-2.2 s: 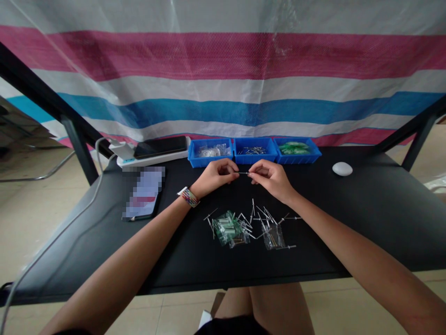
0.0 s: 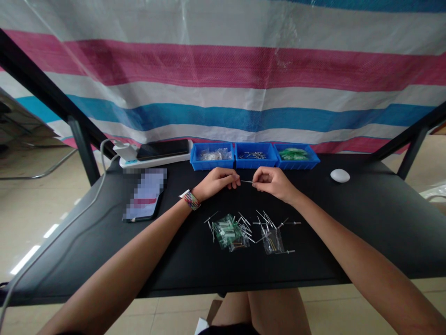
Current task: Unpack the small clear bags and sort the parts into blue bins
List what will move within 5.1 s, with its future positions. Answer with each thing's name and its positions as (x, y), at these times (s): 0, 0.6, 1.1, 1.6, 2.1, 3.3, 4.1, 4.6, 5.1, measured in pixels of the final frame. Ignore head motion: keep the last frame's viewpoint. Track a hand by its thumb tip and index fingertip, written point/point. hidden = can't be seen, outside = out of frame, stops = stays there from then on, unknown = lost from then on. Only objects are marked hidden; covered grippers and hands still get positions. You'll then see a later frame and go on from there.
silver blind rivet: (288, 251) (288, 251) (288, 251) (288, 251) (288, 251) (288, 251) (288, 251) (288, 251) (269, 274)
left hand: (241, 178)/(239, 187) (242, 178)/(238, 184) (241, 177)/(239, 181) (241, 178)/(239, 181) (241, 180)/(239, 183) (236, 176)/(239, 174) (236, 176)/(239, 176) stops
right hand: (250, 186)/(255, 184) (248, 182)/(253, 180) (246, 180)/(250, 181) (248, 178)/(250, 177) (246, 183)/(251, 179) (246, 185)/(241, 187) (218, 224)/(205, 219) (231, 249)/(215, 241) (275, 295)/(262, 288)

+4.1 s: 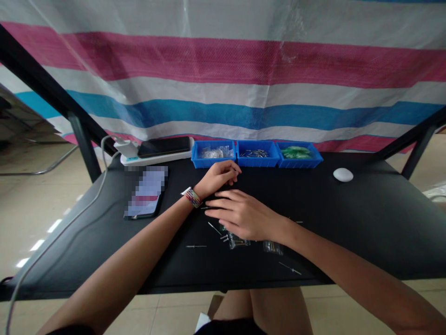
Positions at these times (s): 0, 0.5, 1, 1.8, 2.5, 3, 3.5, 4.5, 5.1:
silver blind rivet: (290, 268) (290, 268) (270, 274) (246, 175) (247, 174) (247, 175) (247, 176) (265, 146) hidden
silver blind rivet: (219, 190) (219, 190) (219, 190) (219, 190) (219, 190) (219, 190) (219, 190) (219, 190) (234, 181)
left hand: (238, 174)/(241, 174) (238, 174)/(241, 175) (238, 175)/(240, 176) (238, 170)/(240, 176) (240, 180)/(240, 180) (243, 178)/(238, 177) (243, 176)/(240, 180) (236, 167)/(236, 168) (232, 162)/(234, 170)
right hand: (220, 222)/(206, 216) (232, 247)/(216, 239) (276, 294)/(262, 286) (251, 176)/(254, 174) (253, 175)/(253, 174) (252, 175)/(255, 179) (251, 176)/(255, 176) (272, 154)/(268, 151) (225, 191)/(221, 192)

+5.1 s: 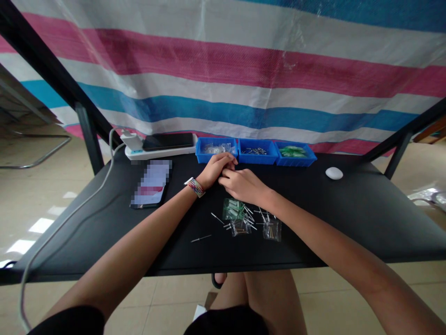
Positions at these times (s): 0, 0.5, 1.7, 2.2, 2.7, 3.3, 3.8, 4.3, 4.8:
silver blind rivet: (236, 174) (248, 167) (248, 171) (248, 170) (248, 170) (247, 169) (248, 168) (256, 158) hidden
left hand: (234, 157)/(236, 165) (240, 165)/(240, 173) (244, 174)/(239, 175) (243, 170)/(241, 174) (244, 172)/(239, 172) (242, 168)/(239, 172) (243, 174)/(240, 173) (241, 169)/(239, 169) (239, 167)/(240, 167)
right hand: (226, 184)/(223, 186) (251, 168)/(254, 167) (252, 169)/(253, 170) (251, 171)/(253, 167) (254, 162)/(253, 172) (250, 168)/(254, 170) (251, 168)/(253, 167) (260, 160)/(262, 160) (249, 178)/(243, 179)

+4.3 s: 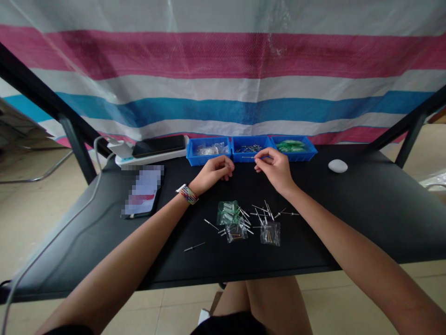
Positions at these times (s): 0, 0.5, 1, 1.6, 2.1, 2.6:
silver blind rivet: (194, 247) (194, 247) (187, 254) (220, 200) (239, 169) (239, 168)
right hand: (255, 159)/(257, 159) (242, 180)/(235, 182) (200, 266)/(190, 260) (220, 198)/(223, 194) (242, 168)/(251, 167) (243, 167)/(248, 165)

